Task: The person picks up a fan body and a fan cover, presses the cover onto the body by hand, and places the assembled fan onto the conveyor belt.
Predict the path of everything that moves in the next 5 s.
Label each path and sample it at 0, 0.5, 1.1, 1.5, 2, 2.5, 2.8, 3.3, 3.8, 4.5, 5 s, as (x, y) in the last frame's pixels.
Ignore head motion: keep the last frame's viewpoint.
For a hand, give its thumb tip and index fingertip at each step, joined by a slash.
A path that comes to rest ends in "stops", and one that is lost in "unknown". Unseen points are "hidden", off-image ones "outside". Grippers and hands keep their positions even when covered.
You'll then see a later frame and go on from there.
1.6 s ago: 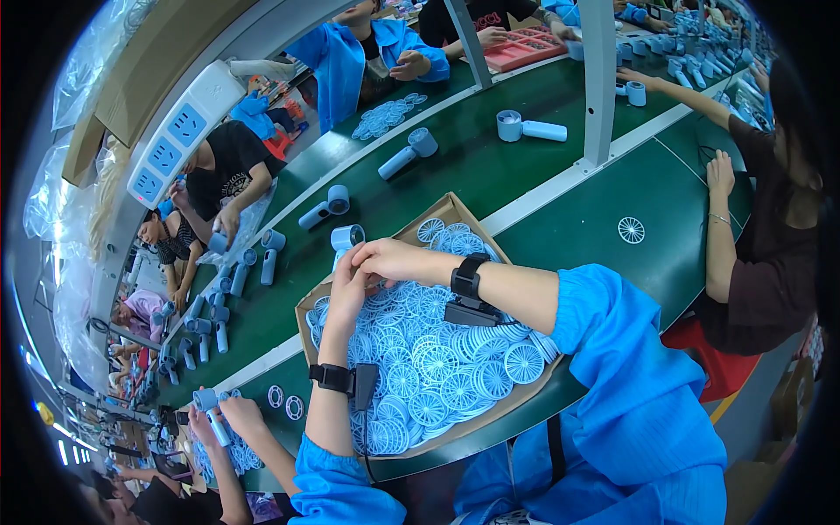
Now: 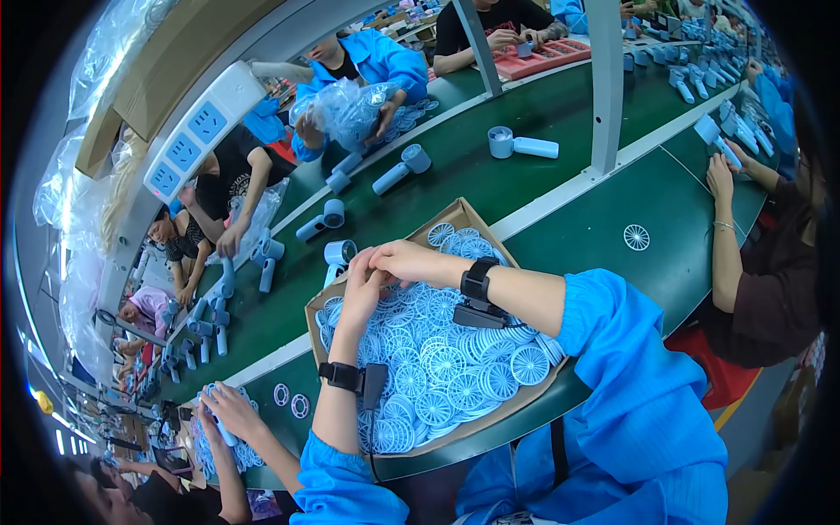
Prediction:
light blue handheld fan body: (521, 144) (521, 144) (503, 151) (444, 163) (313, 291) (302, 291) (280, 305) (275, 307) (321, 293) (335, 292) (317, 295)
round light blue spoked fan cover: hidden hidden hidden hidden hidden (384, 232) (371, 232) (372, 240) (356, 239) (363, 238) (362, 231)
left hand: (380, 267)/(378, 250) (384, 267)/(383, 250) (397, 263)/(395, 242) (400, 260)/(400, 244) (360, 249)/(356, 245) (368, 247)/(318, 231) (360, 245)/(303, 228) (356, 245)/(303, 223) (380, 251)/(335, 221) (392, 255)/(357, 223) (350, 241)/(349, 217)
right hand: (374, 263)/(369, 275) (375, 265)/(371, 273) (519, 147)/(519, 128) (468, 167)/(479, 171) (416, 300)/(409, 279) (381, 231)/(375, 220) (372, 229)/(364, 211) (374, 223)/(358, 232) (367, 255)/(351, 235) (373, 254)/(359, 239) (363, 238)/(354, 215)

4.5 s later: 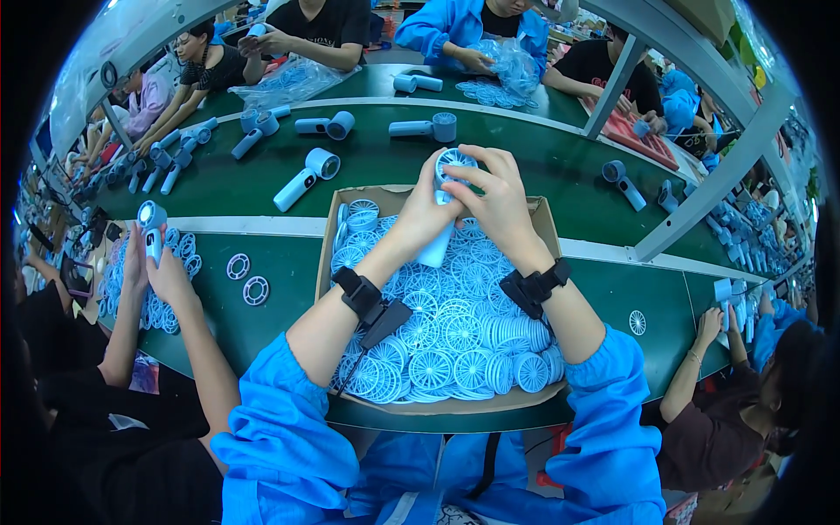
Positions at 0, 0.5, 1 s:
left hand: (464, 202)/(445, 151) (444, 162)/(448, 140) (467, 195)/(451, 153)
right hand: (452, 188)/(451, 166) (458, 168)/(456, 142) (468, 161)/(451, 152)

